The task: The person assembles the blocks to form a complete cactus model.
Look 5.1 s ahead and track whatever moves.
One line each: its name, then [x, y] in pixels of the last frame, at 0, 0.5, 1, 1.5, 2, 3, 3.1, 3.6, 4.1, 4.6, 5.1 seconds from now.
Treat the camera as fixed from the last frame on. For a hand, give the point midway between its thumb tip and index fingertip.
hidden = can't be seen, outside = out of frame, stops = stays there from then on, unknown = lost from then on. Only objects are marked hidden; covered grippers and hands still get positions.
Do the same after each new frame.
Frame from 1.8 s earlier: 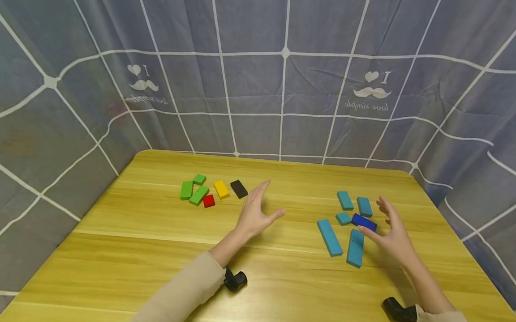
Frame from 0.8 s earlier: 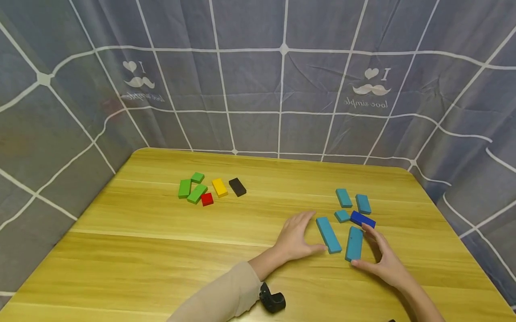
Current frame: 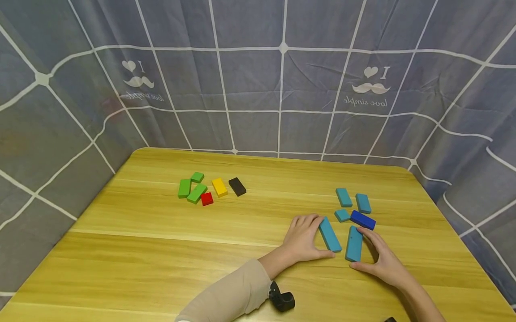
long light blue block: [330, 234] [327, 234] [303, 245] [292, 254] [281, 263] stops
long light blue block: [354, 244] [354, 244] [354, 244] [354, 244] [354, 244] [323, 224] [314, 220] [287, 220] stops
left hand: [328, 236] [325, 234] [301, 245] unknown
right hand: [351, 245] [352, 245] [352, 245] [351, 244] [352, 245] [321, 225] [310, 222] [284, 221] [281, 222] [283, 215] [283, 215]

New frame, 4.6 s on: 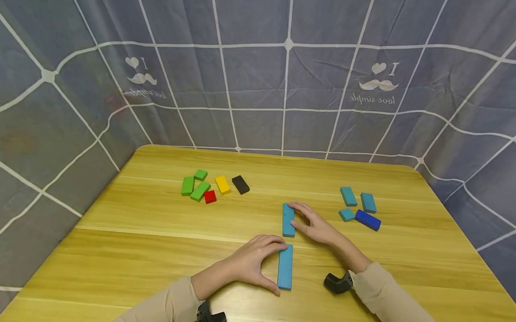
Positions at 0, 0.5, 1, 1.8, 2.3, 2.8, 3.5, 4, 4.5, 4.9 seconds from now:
small light blue square block: [347, 215] [347, 215] [347, 215] [347, 215] [347, 215] [347, 215] [347, 215] [347, 213] [332, 204] [300, 199]
left hand: [283, 268] [286, 255] [284, 244] stops
right hand: [287, 214] [287, 213] [285, 218] [285, 221] [285, 221] [301, 208] [346, 209] [347, 214] [333, 205] [300, 201]

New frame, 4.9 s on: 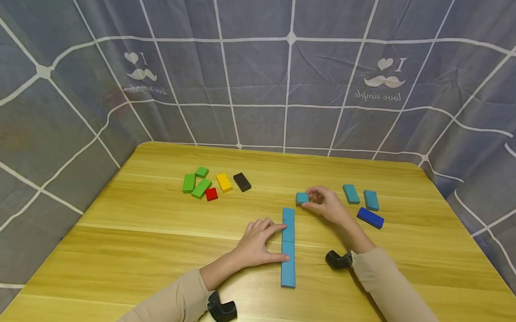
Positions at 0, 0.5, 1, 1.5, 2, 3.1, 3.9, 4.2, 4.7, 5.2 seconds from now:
small light blue square block: [302, 199] [291, 201] stops
dark blue block: [371, 217] [371, 217] [371, 217] [371, 217] [371, 217] [371, 218] [363, 216] [334, 216] [307, 224] [306, 225]
right hand: [302, 200] [290, 203] [290, 200] [290, 203] [291, 201] [371, 218] [366, 220] [337, 219] [311, 226] [308, 228]

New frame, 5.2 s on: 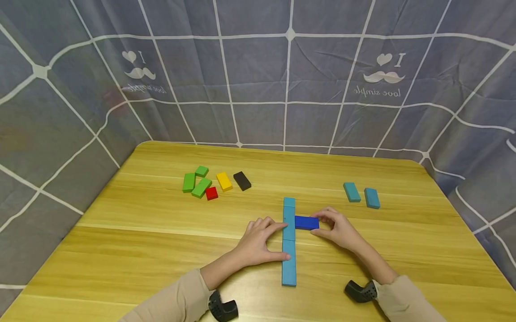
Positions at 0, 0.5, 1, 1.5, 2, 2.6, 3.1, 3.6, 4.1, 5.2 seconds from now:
short light blue block: [372, 198] [372, 198] [372, 198] [372, 197] [371, 195] [335, 195] [317, 201] [316, 203] [314, 207] [314, 208]
right hand: [309, 226] [325, 207] [369, 194] [374, 198] [372, 196] [335, 195] [315, 202] [315, 201] [315, 203] [347, 188]

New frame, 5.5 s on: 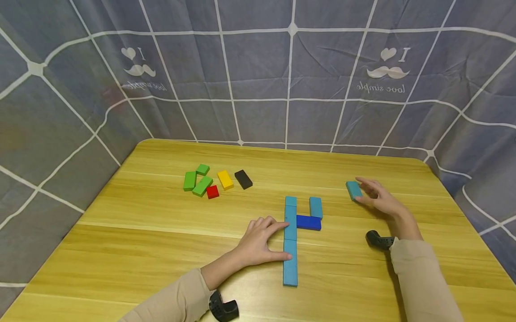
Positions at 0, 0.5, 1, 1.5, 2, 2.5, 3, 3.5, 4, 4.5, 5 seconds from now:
short light blue block: [354, 191] [354, 189] [337, 184] [318, 184] [317, 186] stops
left hand: [288, 240] [288, 239] [289, 240] [289, 239] [288, 240] [286, 243] [287, 243] [286, 242] [287, 242] [285, 237] [245, 179]
right hand: [355, 188] [354, 187] [336, 182] [316, 184] [316, 182] [314, 187] [314, 187] [316, 190] [315, 199] stops

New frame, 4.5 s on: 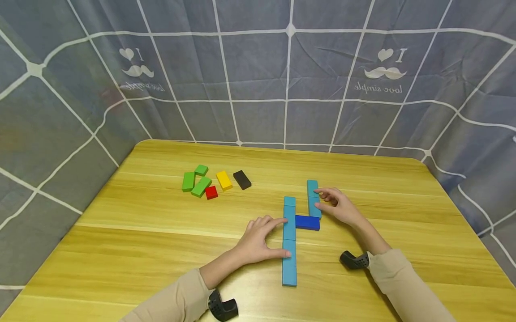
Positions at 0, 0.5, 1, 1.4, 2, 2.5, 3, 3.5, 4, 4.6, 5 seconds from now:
black block: [242, 180] [242, 180] [242, 178] [242, 178] [248, 176] [273, 177] [286, 181] [287, 183] [290, 187] stops
left hand: [286, 235] [245, 179] [241, 177] [240, 179] [247, 176] [271, 177] [285, 181] [285, 179] [287, 183] [287, 184] [284, 177]

